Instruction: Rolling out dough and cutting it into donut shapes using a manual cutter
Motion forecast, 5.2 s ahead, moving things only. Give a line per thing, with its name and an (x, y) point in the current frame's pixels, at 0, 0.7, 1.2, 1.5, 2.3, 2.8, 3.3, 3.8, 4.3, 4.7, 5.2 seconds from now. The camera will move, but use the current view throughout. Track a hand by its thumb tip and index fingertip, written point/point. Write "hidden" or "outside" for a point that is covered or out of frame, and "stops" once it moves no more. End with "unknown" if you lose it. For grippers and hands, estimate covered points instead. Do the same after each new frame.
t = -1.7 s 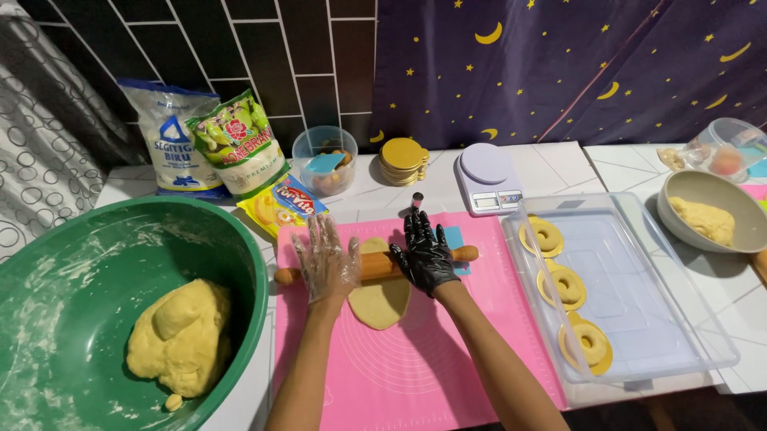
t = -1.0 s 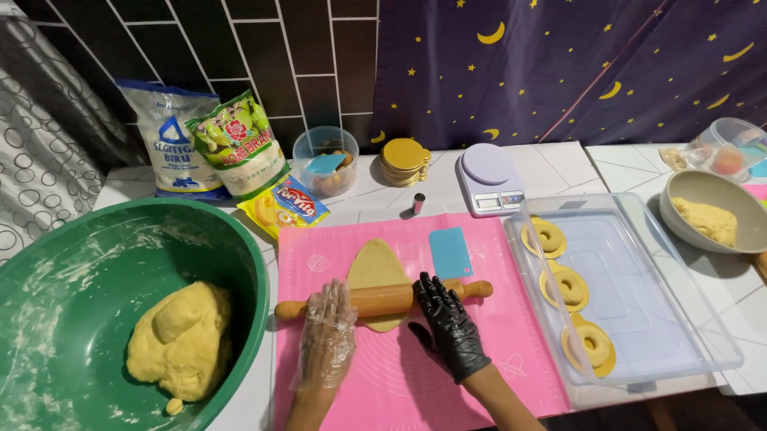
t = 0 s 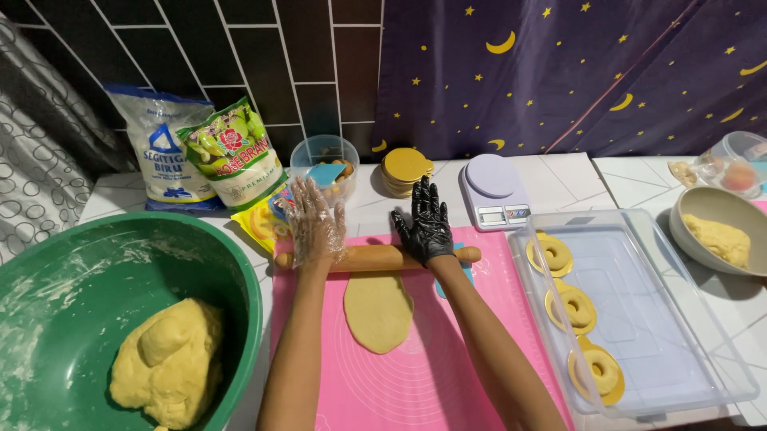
wooden rolling pin: (378, 257) (377, 251) (378, 267) (379, 278) (384, 323) (382, 306) (379, 280) (381, 284) (381, 306) (382, 316) (383, 321)
left hand: (341, 205)/(309, 180) (341, 197)/(310, 165) (345, 222)/(314, 194) (346, 252)/(320, 220) (357, 335)/(347, 307) (355, 299)/(327, 269) (351, 236)/(310, 213) (346, 247)/(318, 225) (360, 308)/(343, 284) (360, 326)/(349, 297) (363, 335)/(351, 305)
right hand: (395, 215)/(416, 184) (403, 196)/(425, 168) (403, 228)/(425, 195) (400, 256)/(418, 221) (439, 329)/(431, 304) (411, 308)/(418, 276) (401, 252)/(419, 221) (404, 264)/(422, 232) (410, 318)/(420, 287) (413, 325)/(417, 300) (414, 336)/(418, 306)

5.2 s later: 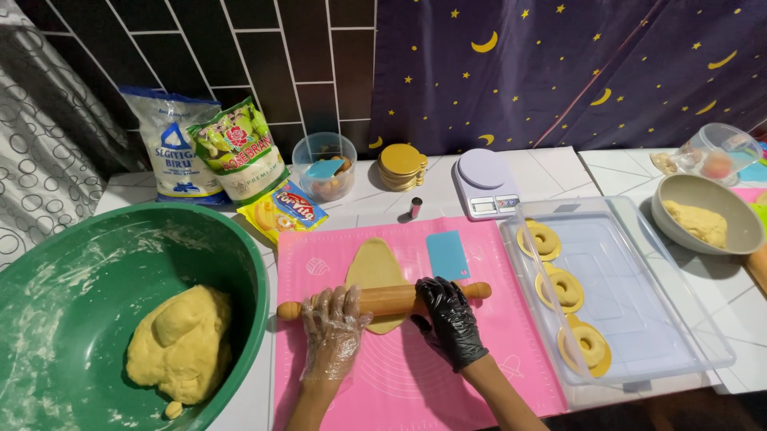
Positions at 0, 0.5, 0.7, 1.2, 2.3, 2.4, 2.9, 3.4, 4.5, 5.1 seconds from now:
wooden rolling pin: (385, 300) (386, 308) (386, 311) (387, 318) (389, 341) (389, 345) (383, 316) (379, 297) (376, 274) (374, 250)
left hand: (366, 314)/(354, 286) (366, 321)/(352, 293) (369, 324)/(353, 296) (376, 337)/(351, 299) (367, 367)/(349, 328) (366, 370)/(346, 336) (358, 341)/(342, 300) (353, 320)/(343, 285) (369, 295)/(356, 262) (365, 265)/(352, 238)
right hand: (414, 314)/(417, 285) (422, 319)/(420, 298) (423, 321)/(421, 301) (421, 327)/(415, 298) (422, 352)/(418, 320) (424, 355)/(419, 325) (418, 330)/(414, 298) (419, 307)/(413, 282) (407, 283)/(405, 263) (405, 247)/(395, 236)

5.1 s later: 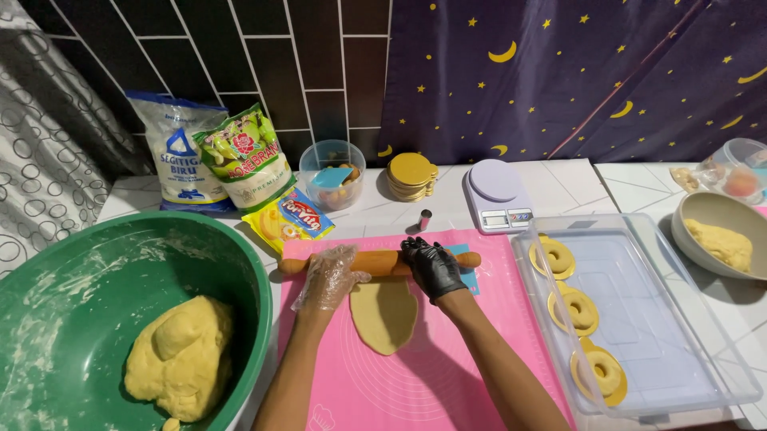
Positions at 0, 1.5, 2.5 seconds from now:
wooden rolling pin: (380, 263) (381, 272) (382, 291)
left hand: (370, 279)/(358, 251) (367, 287)/(359, 263) (364, 305)/(357, 278)
right hand: (412, 261)/(402, 249) (403, 281)/(408, 261) (408, 299)/(412, 270)

